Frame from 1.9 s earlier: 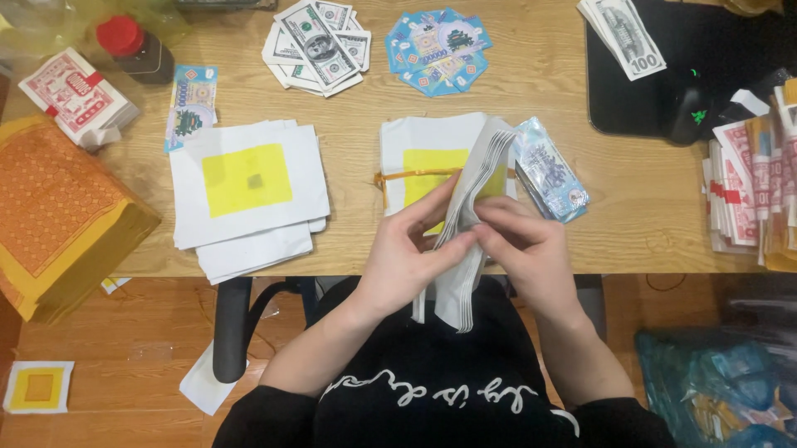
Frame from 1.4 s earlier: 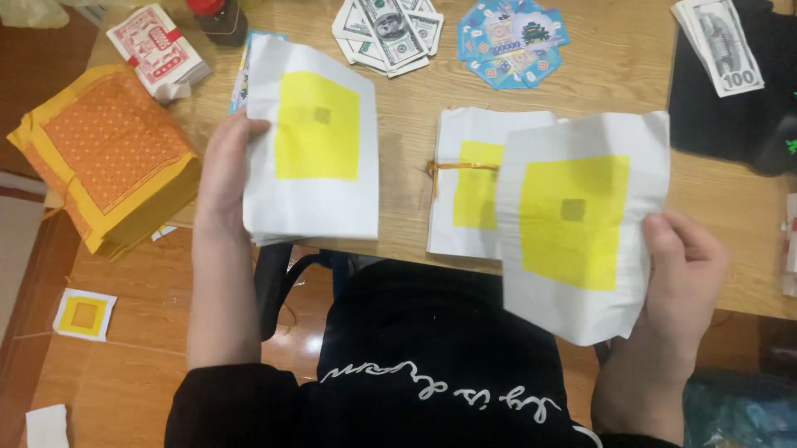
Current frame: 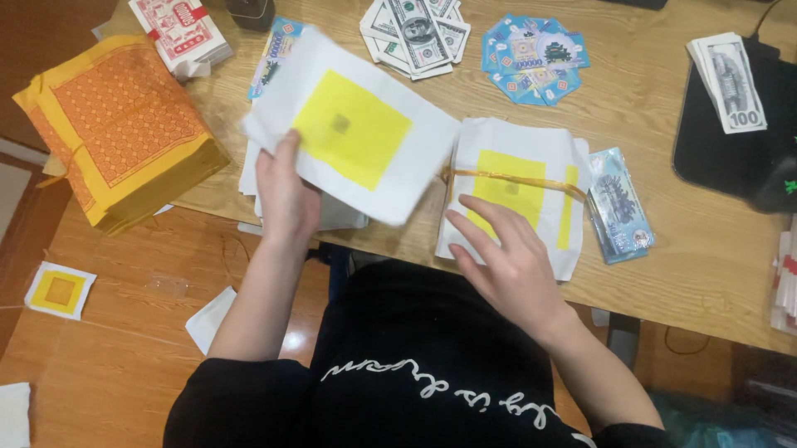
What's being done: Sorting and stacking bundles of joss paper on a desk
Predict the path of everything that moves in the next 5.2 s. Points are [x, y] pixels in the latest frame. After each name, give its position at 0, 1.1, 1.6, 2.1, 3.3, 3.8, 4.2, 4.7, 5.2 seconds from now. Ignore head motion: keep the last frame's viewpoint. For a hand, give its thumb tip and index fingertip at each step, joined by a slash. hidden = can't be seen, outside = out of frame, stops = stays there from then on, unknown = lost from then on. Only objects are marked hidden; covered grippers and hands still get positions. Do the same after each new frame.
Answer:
white joss paper sheaf with yellow square: [352, 128] [324, 148] stops
white joss paper sheaf with yellow square: [504, 197] [504, 197] [513, 194] [546, 245] [537, 209] [533, 212] [526, 212] stops
left hand: [298, 124]/[291, 119] [503, 271]/[525, 236] [512, 256]/[513, 248] [506, 256]/[507, 228] [543, 231]/[513, 165] [536, 234]/[508, 167] stops
right hand: [453, 241]/[446, 213] [578, 238]/[579, 211] [558, 254]/[571, 204] [593, 240]/[612, 211] [543, 240]/[554, 190] [543, 240]/[547, 194] [532, 246]/[542, 195] [548, 244]/[545, 199] [546, 242]/[541, 198]

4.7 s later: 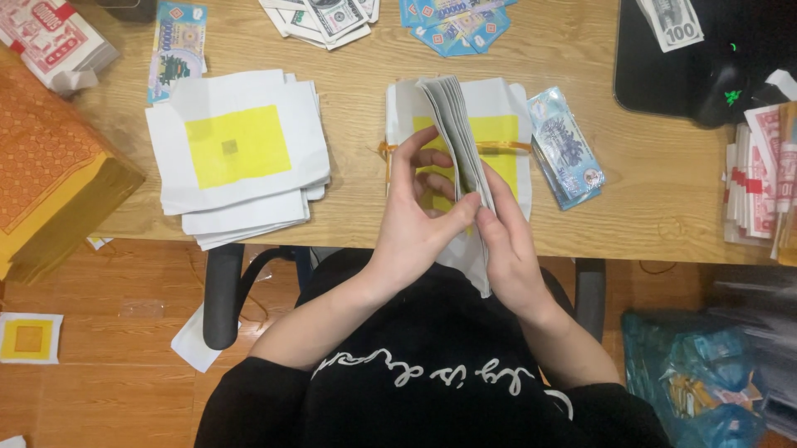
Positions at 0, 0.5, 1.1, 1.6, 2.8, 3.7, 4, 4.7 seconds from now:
white joss paper sheaf with yellow square: [466, 177] [464, 176] [467, 172] [467, 182] [424, 63] [219, 139] [235, 142] [234, 149]
white joss paper sheaf with yellow square: hidden hidden hidden [381, 179] [232, 148] [250, 216] stops
left hand: [473, 200]/[432, 132] [473, 201]/[430, 132] [477, 204]/[434, 136] [355, 170]/[370, 143] [283, 115]/[273, 85] [141, 158]/[125, 130] [153, 154]/[125, 117] [381, 222]/[387, 188]
right hand: [486, 207]/[478, 159] [483, 205]/[474, 159] [476, 210]/[476, 157] [510, 221]/[508, 163] [455, 98]/[453, 36] [367, 151]/[339, 100] [496, 124]/[495, 69] [554, 188]/[543, 155]

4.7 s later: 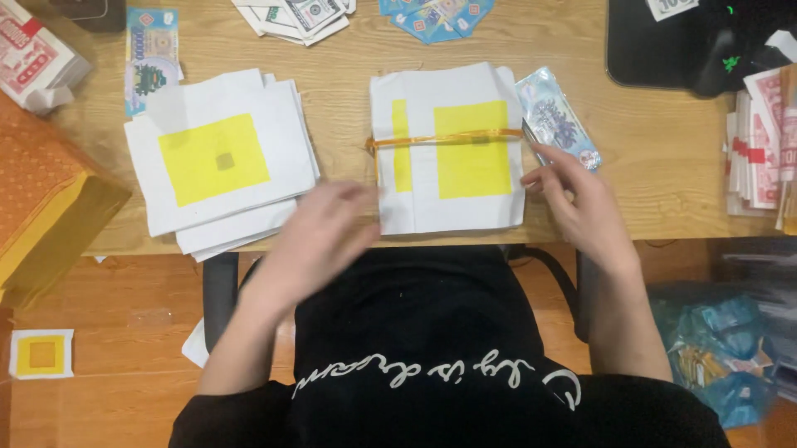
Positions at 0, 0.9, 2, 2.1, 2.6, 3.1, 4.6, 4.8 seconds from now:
white joss paper sheaf with yellow square: [471, 149] [466, 158] [491, 200] [489, 199] [488, 182] [484, 183] [513, 184] [529, 187]
white joss paper sheaf with yellow square: hidden hidden hidden hidden hidden hidden [240, 146] [220, 154]
left hand: [368, 225]/[371, 190] [390, 173]/[424, 171] [461, 236]/[460, 174] [475, 235]/[467, 167] [491, 236]/[466, 153] [472, 227]/[461, 157] [160, 145]/[174, 125] [148, 149]/[166, 132]
right hand: [543, 177]/[530, 144] [479, 224]/[482, 219] [503, 202]/[500, 173] [494, 200]/[490, 166] [480, 188]/[484, 156] [472, 190]/[479, 160] [567, 162]/[554, 163] [571, 160]/[564, 162]

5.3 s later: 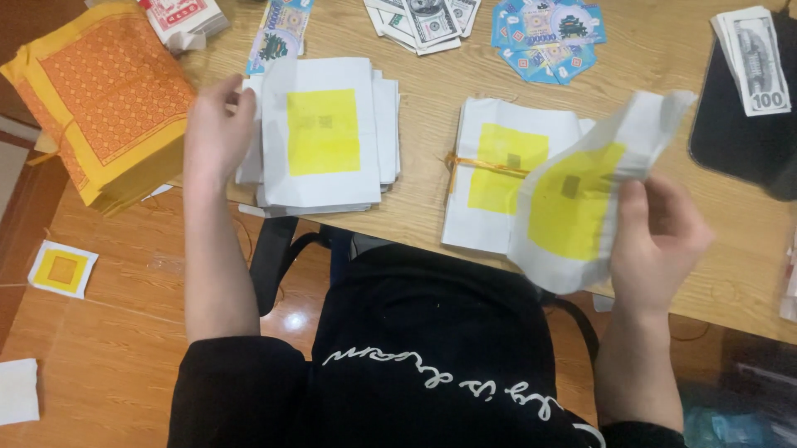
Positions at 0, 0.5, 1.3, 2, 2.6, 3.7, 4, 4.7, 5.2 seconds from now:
white joss paper sheaf with yellow square: [583, 199] [352, 133] [316, 120] [324, 126] stops
white joss paper sheaf with yellow square: [504, 172] [504, 172] [504, 172] [504, 172] [504, 172] [504, 172] [508, 175] [521, 206] [556, 215]
left hand: [247, 89]/[251, 81] [268, 100]/[271, 90] [248, 128]/[231, 104] [513, 242]/[520, 231] [522, 240]/[525, 231] [535, 259]/[536, 232] [525, 248]/[527, 234] [521, 224]/[525, 226] [528, 215]/[534, 211]
right hand: [632, 180]/[626, 178] [358, 208]/[345, 173] [538, 195]/[531, 170] [599, 236]/[579, 219] [596, 241]/[580, 211] [578, 260]/[560, 234] [592, 250]/[576, 231] [551, 254]/[548, 242] [609, 198]/[622, 179]

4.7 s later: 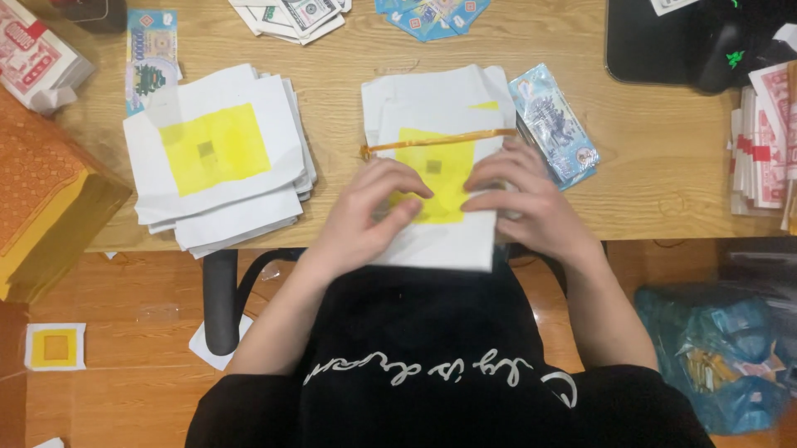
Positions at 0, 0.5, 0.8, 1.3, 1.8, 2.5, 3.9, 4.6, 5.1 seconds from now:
white joss paper sheaf with yellow square: [435, 177] [472, 177] [447, 170] [457, 172] [458, 173] [453, 175] [457, 175] [488, 170] [526, 173]
white joss paper sheaf with yellow square: hidden hidden hidden hidden hidden hidden hidden [256, 168] [212, 155]
left hand: [422, 202]/[429, 201] [426, 191]/[435, 183] [436, 177]/[438, 155] [460, 198]/[426, 117] [453, 198]/[418, 121] [456, 205]/[416, 127] [444, 198]/[412, 126] [210, 171]/[228, 141] [244, 126]/[247, 119]
right hand: [475, 218]/[463, 210] [510, 147]/[520, 124] [451, 207]/[463, 137] [450, 230]/[471, 129] [450, 229]/[468, 132] [452, 226]/[466, 139] [458, 209]/[455, 136] [523, 208]/[511, 151] [559, 207]/[551, 139]

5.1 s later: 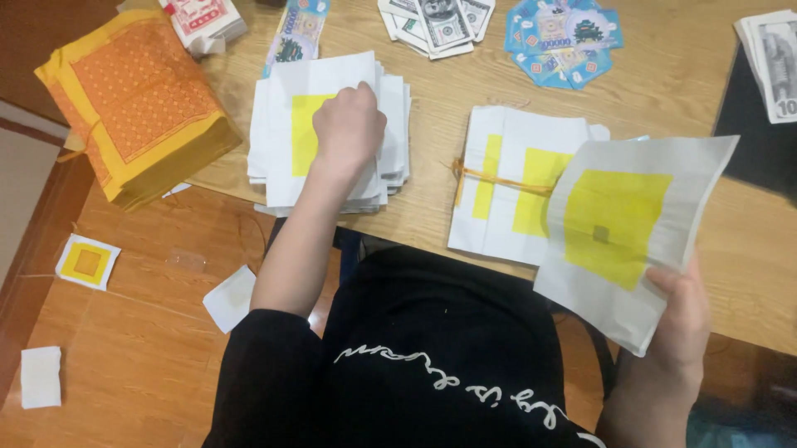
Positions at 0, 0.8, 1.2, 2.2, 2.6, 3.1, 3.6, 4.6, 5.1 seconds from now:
white joss paper sheaf with yellow square: [616, 230] [378, 91] [351, 114] [334, 123] stops
white joss paper sheaf with yellow square: [321, 132] [331, 189] stops
white joss paper sheaf with yellow square: [548, 189] [548, 189] [548, 189] [548, 189] [548, 189] [561, 192] [535, 259] [562, 234] [580, 227]
left hand: [358, 115]/[360, 110] [212, 25]/[314, 77] [288, 106]/[289, 114] [276, 130]/[257, 119] [485, 232]/[483, 203] [496, 206]/[511, 206] [516, 280]/[525, 243] [511, 227]/[502, 156] [577, 257]/[572, 187]
right hand: [652, 269]/[655, 205] [385, 156]/[350, 108] [400, 201]/[399, 139] [566, 201]/[588, 154] [536, 263]/[540, 232] [553, 251]/[557, 240] [595, 273]/[583, 283] [608, 238]/[603, 215] [591, 226]/[579, 195]

